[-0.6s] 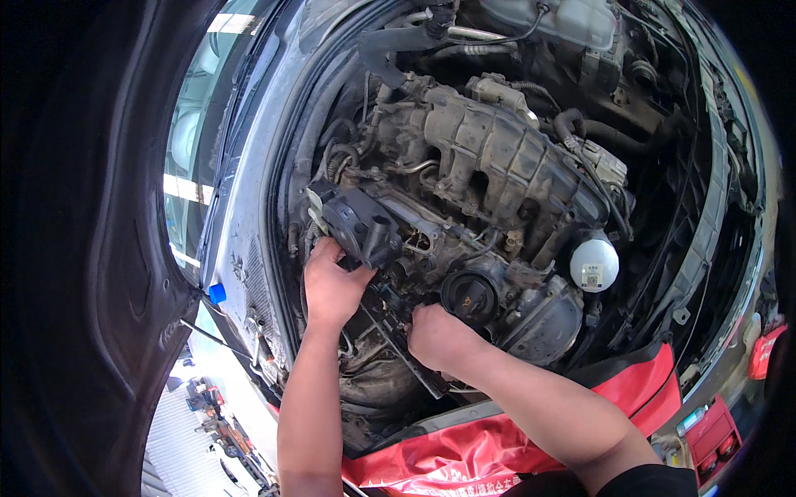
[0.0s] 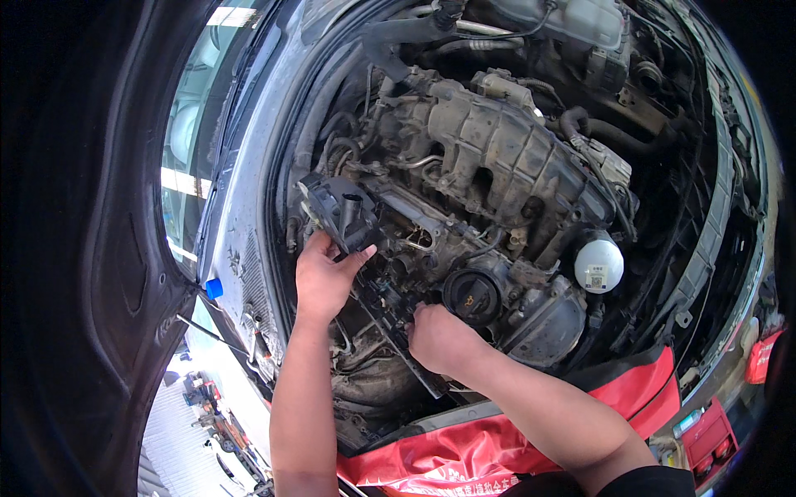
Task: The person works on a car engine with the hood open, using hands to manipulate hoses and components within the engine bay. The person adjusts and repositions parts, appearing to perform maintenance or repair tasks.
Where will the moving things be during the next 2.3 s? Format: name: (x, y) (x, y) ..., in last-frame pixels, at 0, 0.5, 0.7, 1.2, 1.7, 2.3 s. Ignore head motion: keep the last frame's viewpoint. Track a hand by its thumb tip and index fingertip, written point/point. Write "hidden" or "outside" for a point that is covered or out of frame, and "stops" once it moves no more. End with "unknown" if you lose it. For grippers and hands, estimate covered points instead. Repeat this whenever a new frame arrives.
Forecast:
black plastic oil separator (PCV valve) housing: (342, 216) (331, 214) (307, 207) (282, 195) (287, 298) outside
left hand: (371, 253)/(347, 243) (359, 241)/(340, 239) (343, 226)/(333, 224) (314, 223)/(310, 220) (312, 324)/(302, 306) outside
right hand: (410, 332)/(425, 331) (409, 327)/(421, 326) (410, 330)/(424, 326) (426, 330)/(419, 310) (474, 424)/(469, 384) outside/(513, 477)

